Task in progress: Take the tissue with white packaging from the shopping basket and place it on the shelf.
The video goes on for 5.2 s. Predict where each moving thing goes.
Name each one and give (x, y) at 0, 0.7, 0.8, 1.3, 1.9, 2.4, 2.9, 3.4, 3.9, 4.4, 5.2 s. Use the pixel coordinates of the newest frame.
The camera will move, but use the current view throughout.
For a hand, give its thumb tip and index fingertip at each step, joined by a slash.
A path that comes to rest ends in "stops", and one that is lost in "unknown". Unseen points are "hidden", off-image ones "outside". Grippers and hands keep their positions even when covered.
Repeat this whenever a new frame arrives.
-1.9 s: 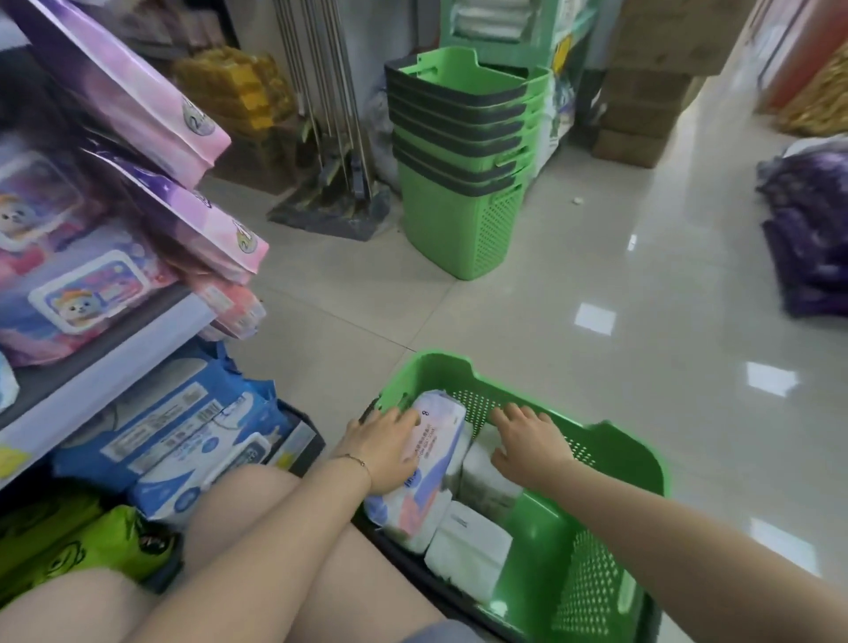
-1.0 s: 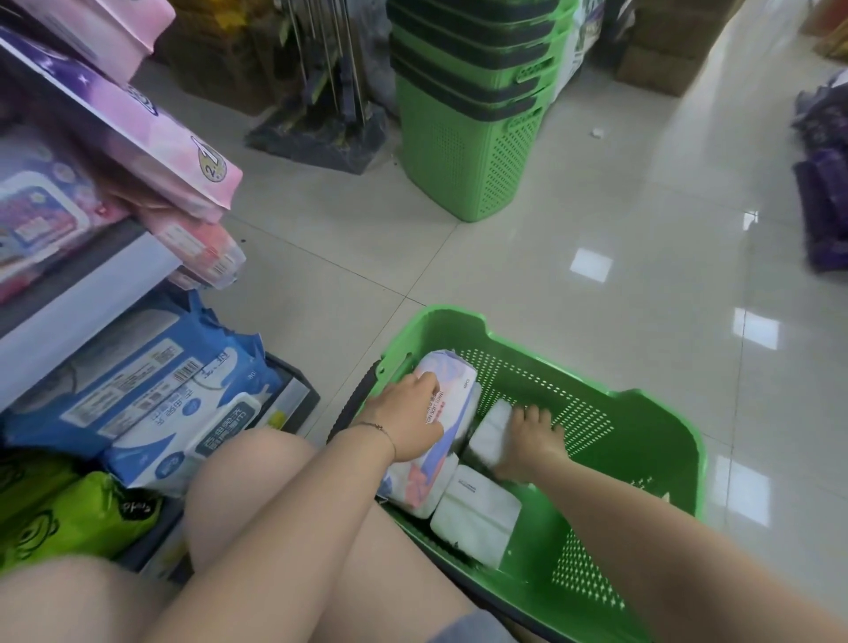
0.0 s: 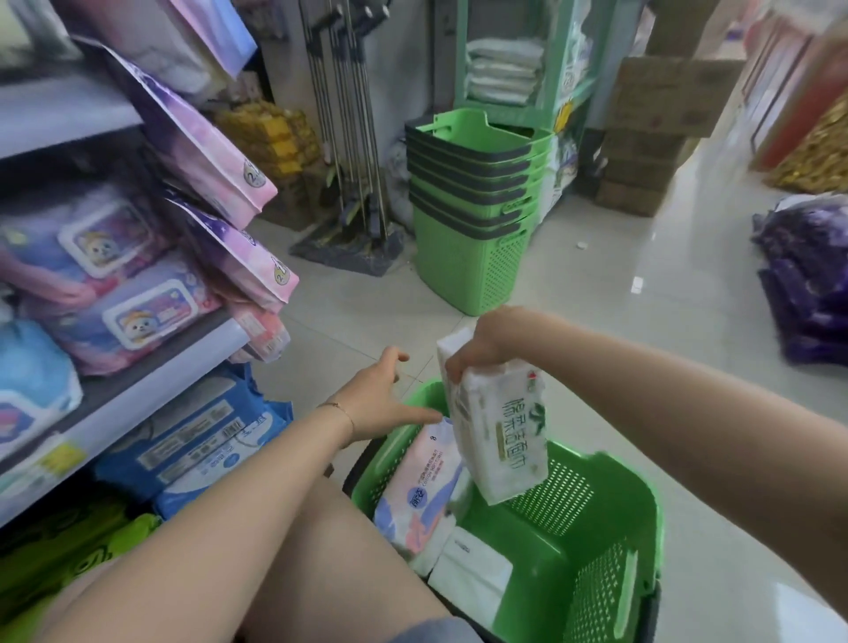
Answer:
white floral tissue pack: (496, 418) (267, 232) (218, 207) (122, 208) outside outside outside outside outside stops
left hand: (443, 414)/(411, 356) (142, 206)/(240, 259) (111, 195)/(198, 243) (59, 233)/(103, 244) (100, 237)/(40, 171) outside unknown
right hand: (438, 376)/(491, 365) (181, 289)/(204, 246) (143, 286)/(164, 232) (68, 280)/(119, 164) outside (63, 101)/outside outside outside outside (322, 306)/(325, 275) (471, 454)/(475, 444)

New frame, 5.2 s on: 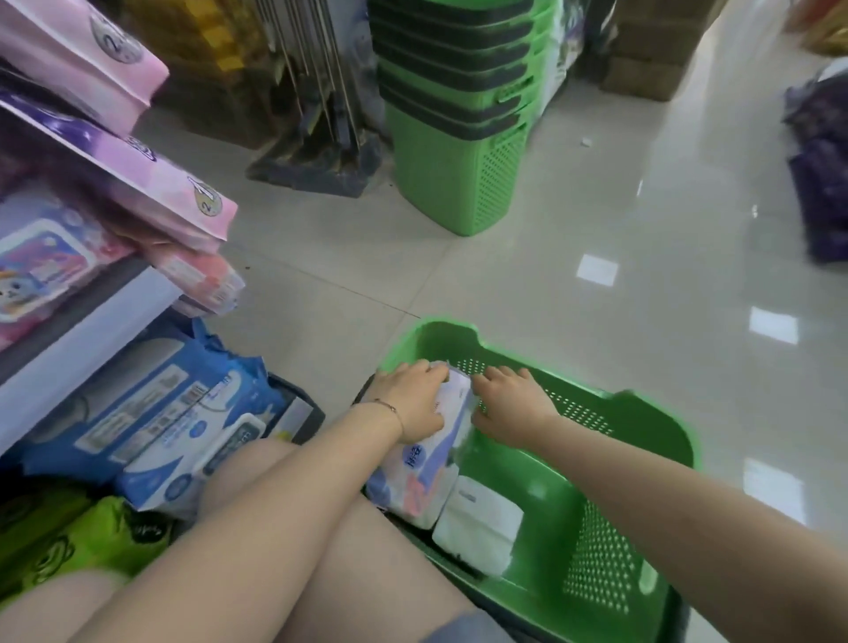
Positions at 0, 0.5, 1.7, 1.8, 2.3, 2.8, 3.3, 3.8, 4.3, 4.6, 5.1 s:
white floral tissue pack: (478, 525) (471, 535) (504, 445) (498, 434) (297, 319) outside hidden hidden hidden hidden hidden
pink, blue and white tissue pack: (424, 444) (430, 433) (409, 459) (405, 465) stops
left hand: (439, 408)/(446, 373) (444, 424)/(452, 397) (420, 401)/(420, 363) (404, 395)/(400, 348) (320, 435)/(265, 324) (23, 386)/outside outside unknown
right hand: (475, 405)/(479, 392) (462, 503)/(457, 460) (465, 400)/(495, 340) (453, 381)/(484, 319) (262, 277)/(334, 186) outside unknown

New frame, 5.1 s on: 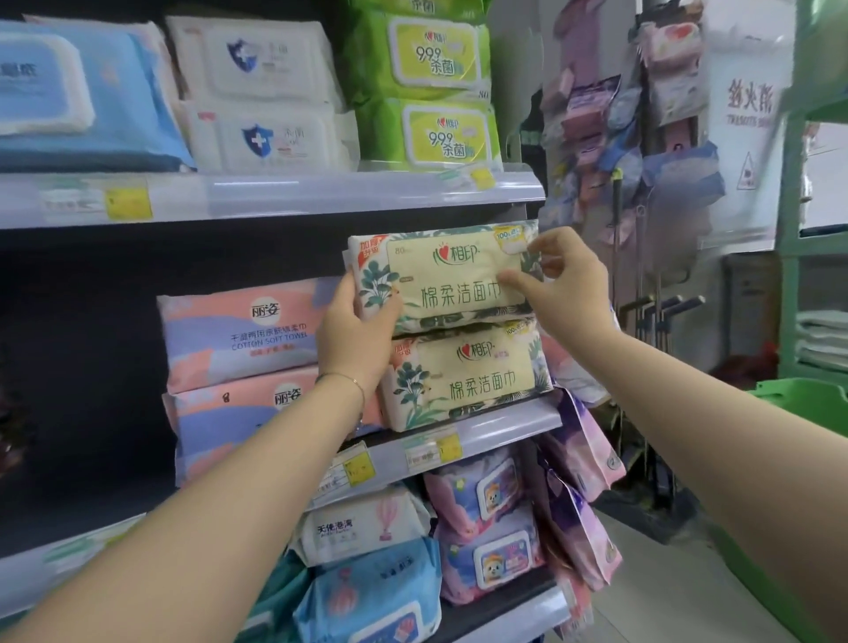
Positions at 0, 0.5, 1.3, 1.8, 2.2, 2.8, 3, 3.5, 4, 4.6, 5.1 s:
white floral tissue pack: (447, 276) (436, 285) stops
left hand: (399, 295)/(391, 274) (419, 338)/(414, 330) outside outside outside outside outside outside outside outside outside/(577, 591)
right hand: (501, 271)/(528, 253) (488, 317)/(486, 309) outside outside outside outside outside outside outside outside (648, 586)/(677, 590)

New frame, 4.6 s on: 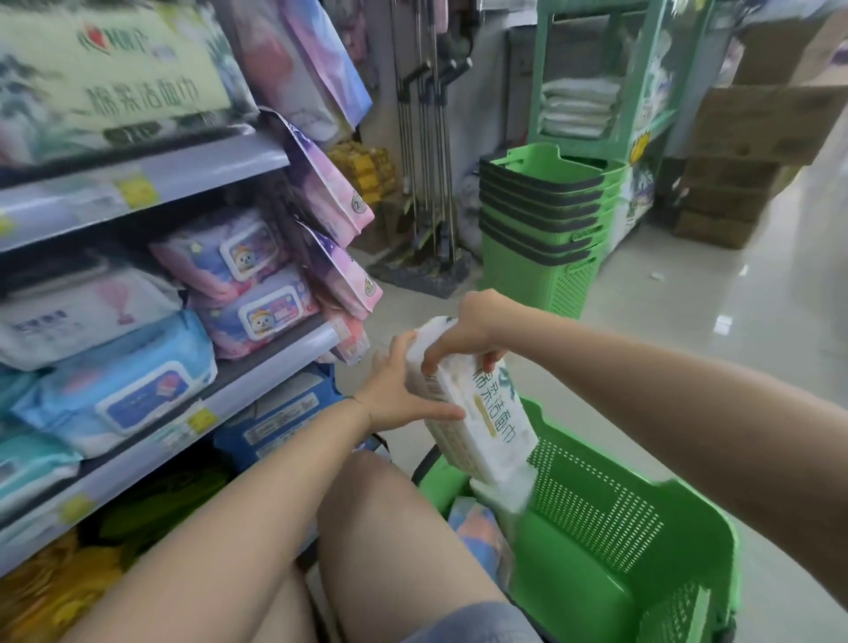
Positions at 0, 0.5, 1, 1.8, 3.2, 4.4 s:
white floral tissue pack: (473, 404) (363, 336) (256, 228) (194, 129) outside outside
left hand: (462, 410)/(419, 330) (354, 337)/(297, 293) (241, 239)/(175, 250) (3, 82)/(84, 130) outside outside
right hand: (426, 371)/(468, 351) (335, 261)/(367, 265) (335, 302)/(292, 196) (299, 139)/(192, 22) outside outside

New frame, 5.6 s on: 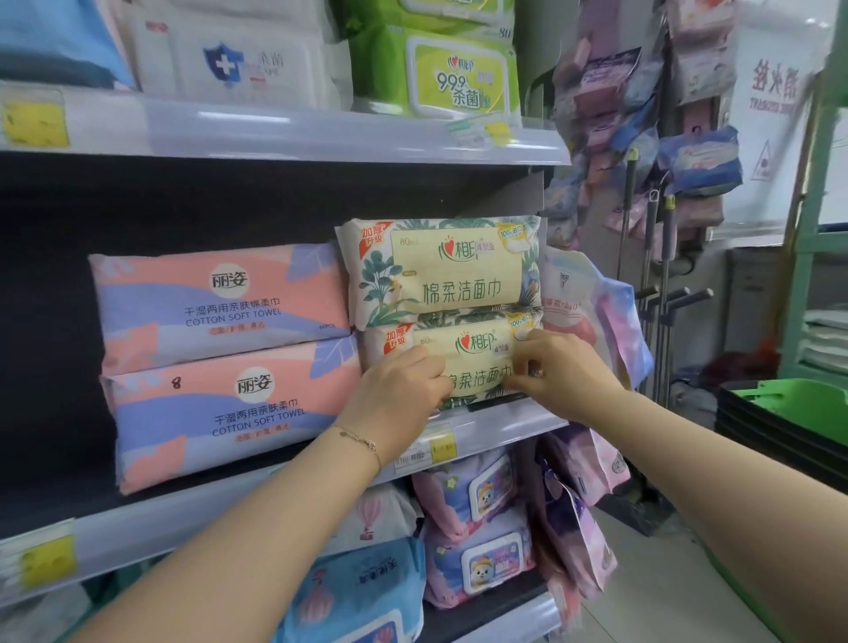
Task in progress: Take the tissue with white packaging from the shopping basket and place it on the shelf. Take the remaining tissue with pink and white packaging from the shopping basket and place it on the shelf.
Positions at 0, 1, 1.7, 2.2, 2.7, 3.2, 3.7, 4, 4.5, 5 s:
left hand: (420, 410)/(433, 408) (403, 374)/(421, 330) (555, 469)/(555, 427) outside/(773, 610) outside outside outside outside outside outside
right hand: (507, 381)/(527, 379) (503, 342)/(498, 279) (612, 455)/(609, 449) outside/(789, 613) outside outside outside outside outside outside

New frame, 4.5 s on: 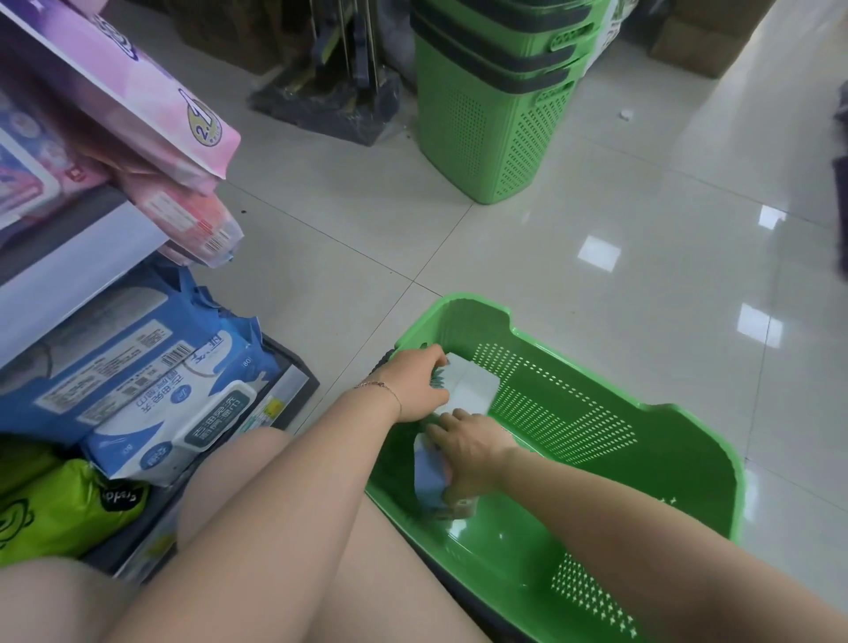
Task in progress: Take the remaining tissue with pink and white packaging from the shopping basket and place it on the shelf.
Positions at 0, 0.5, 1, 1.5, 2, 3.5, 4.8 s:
pink, blue and white tissue pack: (440, 477) (476, 439) (426, 380) (100, 347) hidden hidden hidden
left hand: (443, 388)/(444, 361) (451, 355)/(433, 325) (468, 356)/(370, 260) (174, 286)/(62, 150) unknown
right hand: (441, 492)/(431, 431) (443, 403)/(481, 369) (344, 296)/(418, 226) outside/(150, 102) outside unknown

